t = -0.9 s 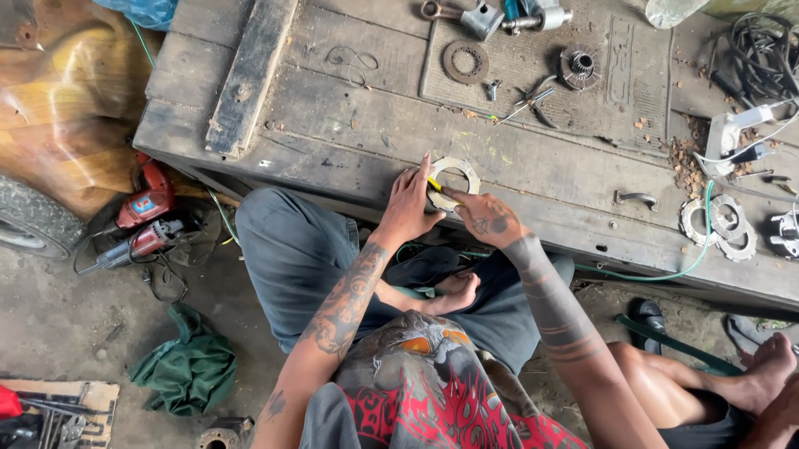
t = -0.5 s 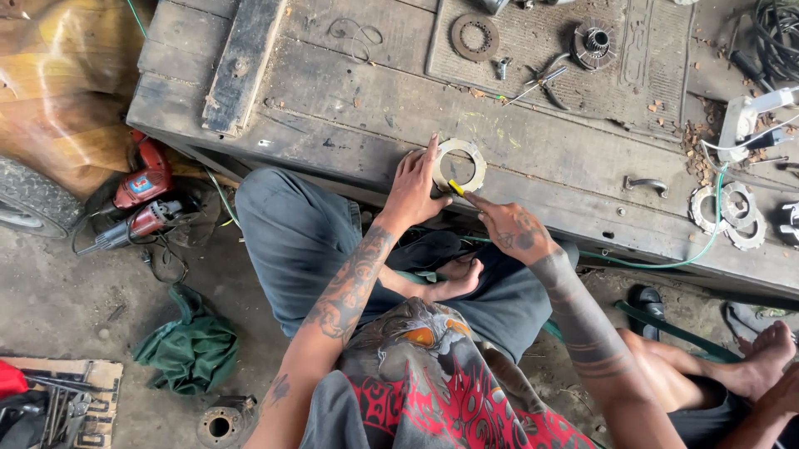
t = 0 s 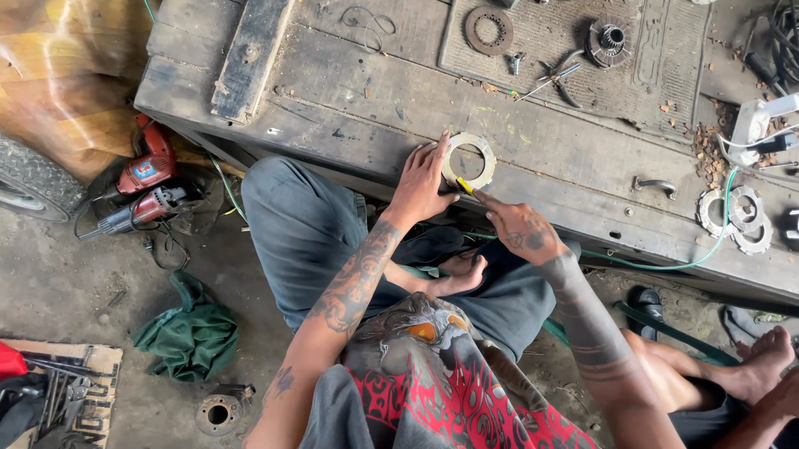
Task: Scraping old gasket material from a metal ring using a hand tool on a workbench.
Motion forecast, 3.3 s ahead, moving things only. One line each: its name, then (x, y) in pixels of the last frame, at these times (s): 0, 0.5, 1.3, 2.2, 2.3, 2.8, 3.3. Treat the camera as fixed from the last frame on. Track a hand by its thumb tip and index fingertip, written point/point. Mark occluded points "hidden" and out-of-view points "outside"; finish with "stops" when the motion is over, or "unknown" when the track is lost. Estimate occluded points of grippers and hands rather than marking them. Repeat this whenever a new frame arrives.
toothed metal ring: (468, 161) (468, 157) (471, 149) (460, 168) (459, 169) (454, 176) (457, 215)
yellow-handled wire brush: (473, 192) (482, 198) (497, 185) (500, 185) (501, 181) (496, 197) (538, 224)
left hand: (458, 200)/(445, 132) (456, 204)/(447, 134) (456, 206)/(462, 167) (455, 203)/(450, 180) (456, 204)/(449, 182) (455, 214)/(447, 181) (465, 258)/(458, 191)
right hand: (482, 211)/(472, 198) (492, 211)/(480, 192) (509, 196)/(500, 176) (505, 200)/(497, 178) (509, 201)/(501, 179) (506, 213)/(500, 191) (538, 250)/(539, 221)

